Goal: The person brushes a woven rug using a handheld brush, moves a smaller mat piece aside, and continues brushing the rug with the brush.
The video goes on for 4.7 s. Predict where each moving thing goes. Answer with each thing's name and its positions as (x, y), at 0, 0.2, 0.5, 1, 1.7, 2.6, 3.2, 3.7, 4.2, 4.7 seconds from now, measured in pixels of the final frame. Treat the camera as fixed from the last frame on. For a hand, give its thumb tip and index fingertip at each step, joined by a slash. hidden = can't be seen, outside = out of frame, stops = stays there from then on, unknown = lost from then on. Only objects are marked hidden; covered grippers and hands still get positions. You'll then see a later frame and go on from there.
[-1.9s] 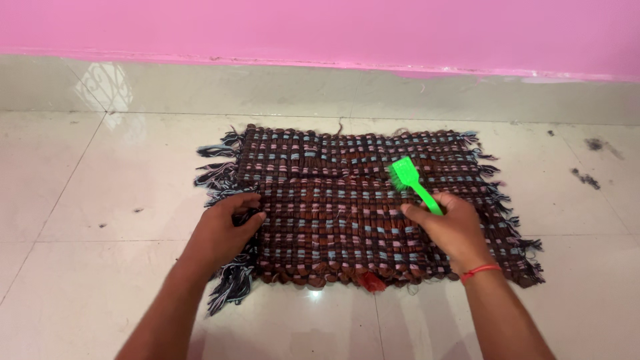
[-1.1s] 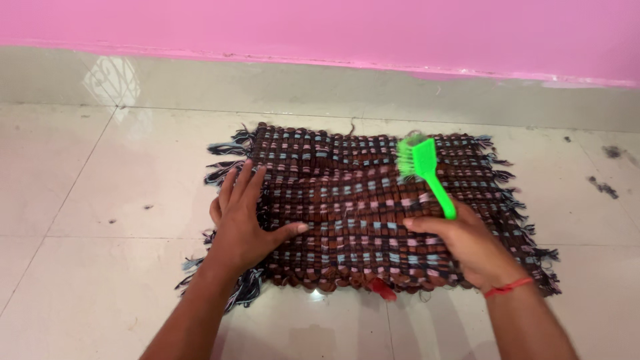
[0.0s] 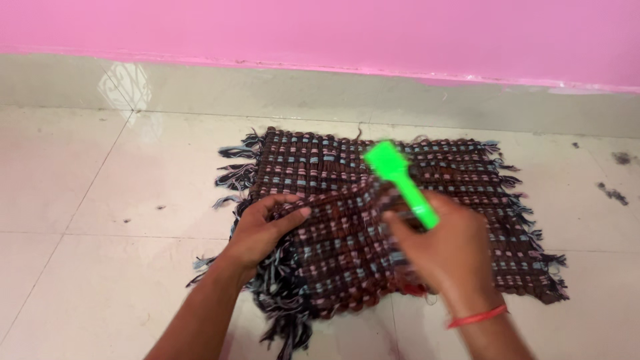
green handheld brush: (400, 181) (301, 248) (309, 254) (403, 222) (426, 232) (414, 207) (401, 199) (401, 207) (425, 205) (419, 203)
small folded woven mat: (330, 255) (322, 246) (316, 246) (322, 255) (326, 248) (294, 229) (22, 262) (44, 270) (29, 268) (29, 268)
left hand: (305, 213)/(298, 203) (271, 183)/(303, 199) (296, 204)/(299, 208) (292, 216)/(291, 209) (297, 213)/(297, 204) (255, 192)/(265, 182) (0, 223)/(0, 218) (31, 242)/outside (299, 246)/(278, 204) (302, 246)/(273, 208)
right hand: (389, 221)/(407, 208) (308, 267)/(321, 243) (313, 271)/(320, 262) (414, 226)/(422, 227) (435, 233)/(436, 241) (430, 212)/(421, 216) (416, 208)/(410, 211) (413, 214)/(410, 220) (429, 216)/(423, 220) (421, 214)/(426, 224)

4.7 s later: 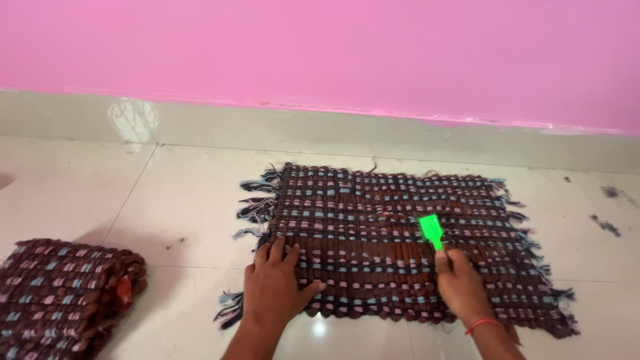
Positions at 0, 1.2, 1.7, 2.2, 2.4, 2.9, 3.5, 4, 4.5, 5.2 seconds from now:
green handheld brush: (436, 241) (305, 225) (322, 241) (315, 251) (327, 229) (319, 267) (322, 307) (336, 268) (355, 256) (343, 313)
left hand: (323, 287)/(293, 247) (272, 265)/(274, 225) (272, 267)/(267, 221) (272, 265)/(260, 219) (274, 265)/(269, 228) (274, 262)/(272, 244) (275, 262)/(271, 245) (288, 263)/(280, 225) (291, 263)/(285, 241) (292, 265)/(283, 241)
right hand: (439, 252)/(443, 262) (325, 224)/(315, 219) (341, 248)/(331, 247) (329, 256)/(321, 254) (325, 230)/(319, 215) (329, 282)/(325, 280) (341, 313)/(329, 304) (355, 275)/(342, 267) (370, 266)/(360, 258) (362, 313)/(347, 311)

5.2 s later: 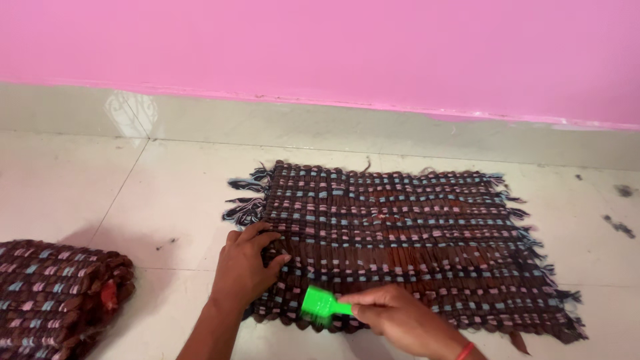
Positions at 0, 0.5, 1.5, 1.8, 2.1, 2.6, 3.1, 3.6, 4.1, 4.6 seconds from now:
green handheld brush: (337, 307) (328, 316) (348, 270) (374, 250) (341, 281) (344, 273) (330, 296) (338, 282) (372, 229) (379, 199)
left hand: (285, 259)/(277, 235) (283, 258)/(275, 236) (281, 256)/(272, 233) (280, 258)/(273, 234) (280, 257)/(274, 233) (282, 256)/(275, 232) (280, 256)/(273, 234) (283, 253)/(275, 229) (289, 252)/(276, 219) (294, 252)/(275, 223)
right hand: (356, 307)/(341, 305) (343, 313)/(328, 312) (367, 286)/(356, 278) (379, 252)/(371, 243) (357, 291)/(347, 288) (353, 286)/(346, 287) (336, 294)/(327, 291) (360, 289)/(348, 284) (379, 254)/(379, 237) (384, 209)/(390, 190)

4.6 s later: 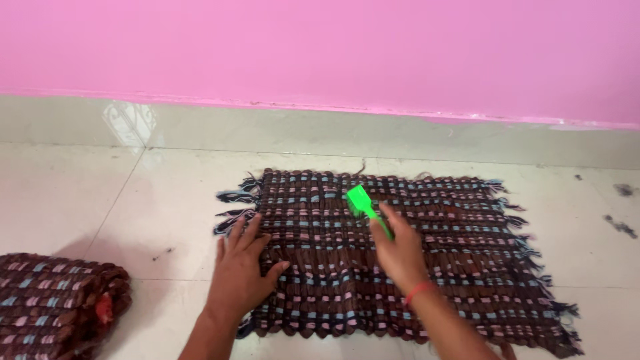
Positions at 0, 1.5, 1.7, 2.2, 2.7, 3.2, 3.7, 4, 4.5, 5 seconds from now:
green handheld brush: (369, 211) (385, 237) (410, 235) (408, 257) (448, 257) (468, 253) (461, 256) (545, 269) (464, 237) (505, 223)
left hand: (283, 266)/(265, 236) (303, 295)/(264, 239) (301, 295)/(262, 240) (303, 294)/(262, 240) (303, 295)/(262, 240) (303, 298)/(262, 241) (304, 298)/(264, 242) (305, 298)/(264, 241) (302, 284)/(265, 234) (299, 289)/(263, 235)
right hand: (373, 221)/(380, 202) (403, 251)/(393, 238) (417, 249)/(410, 244) (412, 269)/(409, 258) (453, 263)/(453, 251) (483, 263)/(485, 252) (479, 271)/(479, 261) (553, 279)/(560, 275) (478, 255)/(479, 242) (513, 236)/(514, 236)

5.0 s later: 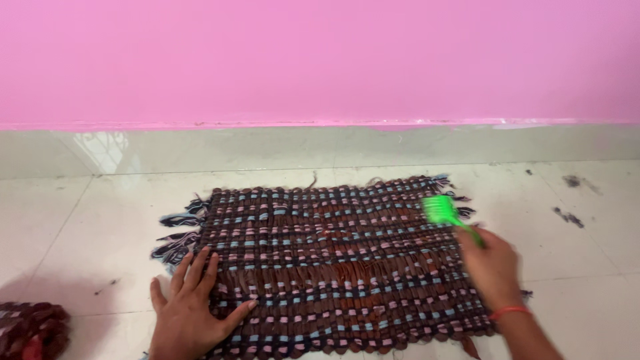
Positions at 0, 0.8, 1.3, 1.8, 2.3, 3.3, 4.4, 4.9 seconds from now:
green handheld brush: (452, 218) (463, 233) (486, 231) (476, 225) (468, 223) (450, 218) (449, 221) (429, 219)
left hand: (252, 305)/(213, 253) (248, 305)/(210, 256) (247, 306)/(211, 257) (249, 304)/(212, 253) (249, 304)/(212, 255) (251, 304)/(214, 253) (263, 300)/(235, 250) (263, 303)/(236, 252)
right hand: (459, 231)/(462, 229) (468, 239)/(474, 239) (483, 238)/(490, 237) (479, 232)/(485, 230) (473, 232)/(472, 229) (457, 228)/(459, 226) (449, 228)/(450, 229) (432, 232)/(432, 232)

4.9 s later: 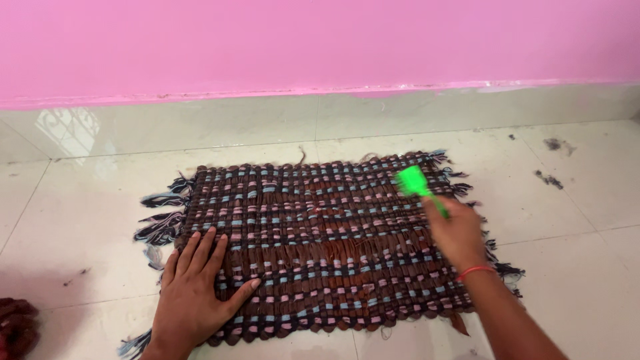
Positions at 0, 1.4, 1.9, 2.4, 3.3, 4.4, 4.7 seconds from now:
green handheld brush: (423, 190) (428, 188) (437, 209) (440, 200) (442, 202) (498, 203) (428, 222)
left hand: (253, 283)/(222, 232) (251, 282)/(219, 235) (254, 279)/(221, 230) (350, 285)/(305, 234) (357, 279)/(307, 228) stops
right hand: (426, 203)/(426, 203) (427, 192)/(430, 191) (447, 220)/(445, 220) (445, 206)/(448, 203) (455, 207)/(452, 207) (499, 206)/(509, 210) (442, 228)/(444, 225)

